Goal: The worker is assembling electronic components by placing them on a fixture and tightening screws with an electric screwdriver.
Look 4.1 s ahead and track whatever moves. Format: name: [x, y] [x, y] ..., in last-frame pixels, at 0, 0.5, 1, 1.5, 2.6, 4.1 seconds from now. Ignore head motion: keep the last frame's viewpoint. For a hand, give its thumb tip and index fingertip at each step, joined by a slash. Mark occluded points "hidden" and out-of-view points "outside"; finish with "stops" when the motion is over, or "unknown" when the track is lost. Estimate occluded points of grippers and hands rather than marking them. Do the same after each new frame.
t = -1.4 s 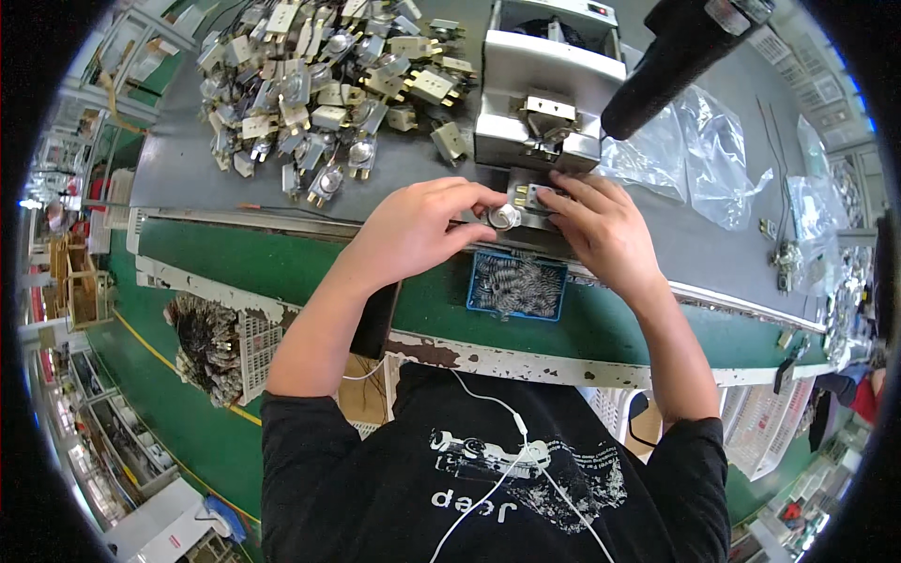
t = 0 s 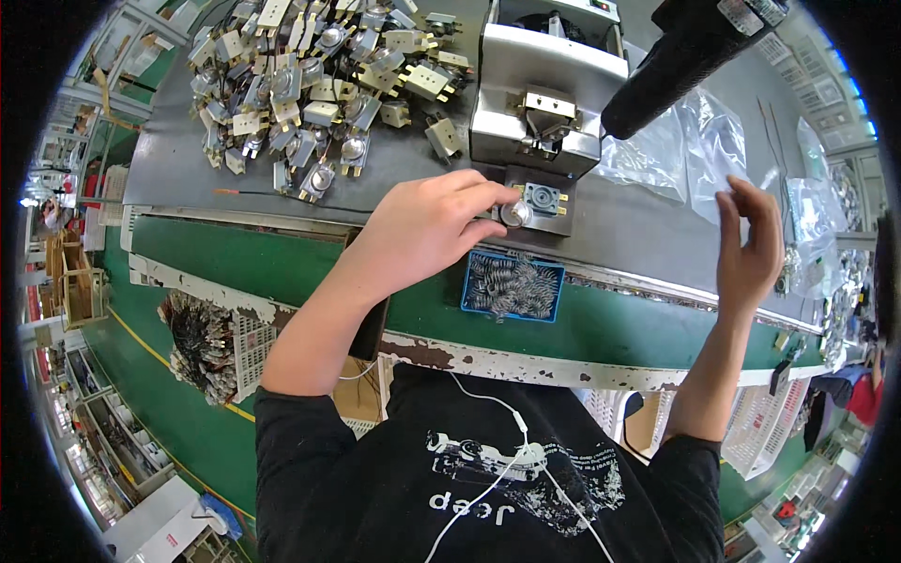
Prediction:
black electric screwdriver: [686, 59] [686, 59] [686, 59] [686, 59] [708, 86] [655, 123]
round metal cap with long capillary wire: [515, 213] [505, 216] [513, 214] [529, 218] [549, 192] [552, 199]
left hand: [500, 233]/[508, 201] [489, 236]/[501, 200] [494, 235]/[507, 199] [507, 239]/[521, 204] [535, 208]/[545, 176] [537, 210]/[527, 196]
right hand: [718, 198]/[724, 180] [566, 207]/[561, 196] [563, 208]/[557, 196] [539, 238]/[544, 195] [676, 48]/[723, 7] [623, 81]/[717, 29]

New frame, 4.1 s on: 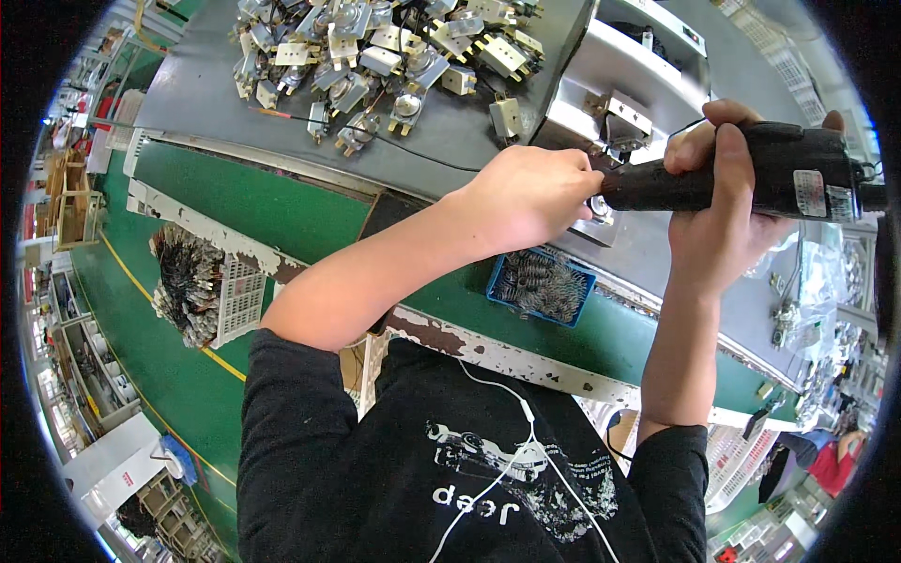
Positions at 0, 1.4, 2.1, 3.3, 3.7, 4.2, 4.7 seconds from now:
black electric screwdriver: [746, 172] [727, 151] [723, 126] [715, 124] [709, 120] [771, 133] [757, 113]
right hand: [724, 122]/[802, 102] [713, 130]/[711, 86] [681, 118]/[729, 29] [645, 98]/[749, 34] [649, 98]/[744, 36] [781, 81]/[772, 60] [749, 62]/[779, 49]

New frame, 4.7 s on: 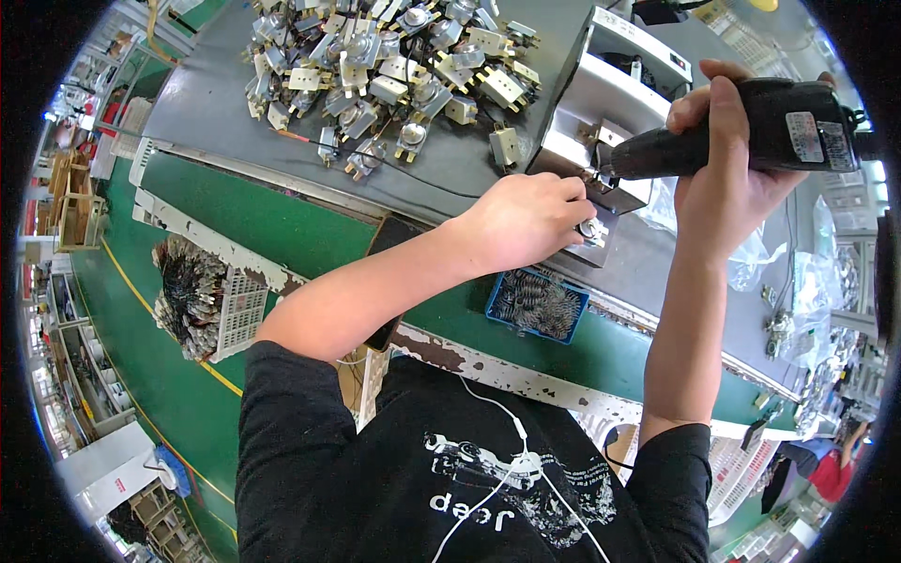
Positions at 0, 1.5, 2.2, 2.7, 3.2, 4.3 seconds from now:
black electric screwdriver: [739, 134] [732, 126] [742, 190] [734, 187] [725, 191] [730, 135]
left hand: [575, 239]/[583, 217] [577, 243]/[579, 220] [581, 241]/[585, 215] [577, 241]/[587, 215] [577, 241]/[587, 215] [250, 318]/[241, 307]
right hand: [726, 88]/[758, 71] [698, 76]/[744, 67] [714, 146]/[741, 133] [690, 149]/[777, 118] [679, 153]/[776, 122] [785, 177]/[845, 176]

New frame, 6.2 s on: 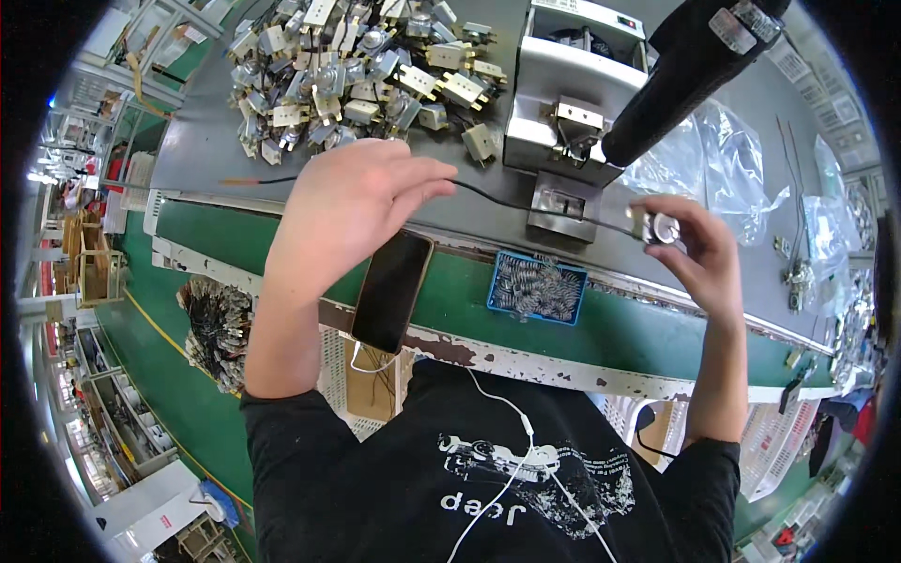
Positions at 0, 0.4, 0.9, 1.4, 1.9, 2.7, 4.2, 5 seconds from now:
black electric screwdriver: [686, 73] [686, 73] [686, 73] [700, 79] [742, 135] [705, 142] [712, 159] [710, 158]
round metal cap with long capillary wire: [662, 228] [575, 207] [569, 203] [575, 208] stops
thermostat body with brass terminals: [649, 225] [569, 206] [563, 203] [584, 212] stops
left hand: [439, 193]/[444, 175] [482, 210]/[492, 196] [513, 211]/[521, 197] [560, 224]/[577, 203] stops
right hand: [646, 247]/[644, 199] [578, 225]/[574, 189] [577, 220]/[573, 186] [668, 66]/[686, 31] [743, 131]/[723, 51] [641, 114]/[721, 53] [655, 116]/[745, 97] [671, 132]/[666, 105]

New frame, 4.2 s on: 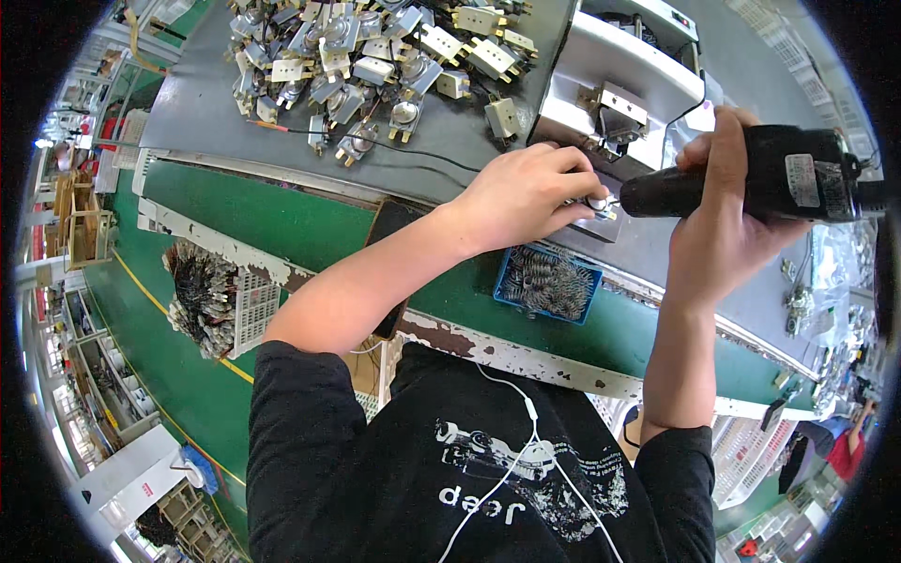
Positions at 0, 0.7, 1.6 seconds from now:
right hand: [710, 125]/[797, 126] [732, 149]/[729, 118] [687, 134]/[711, 113]

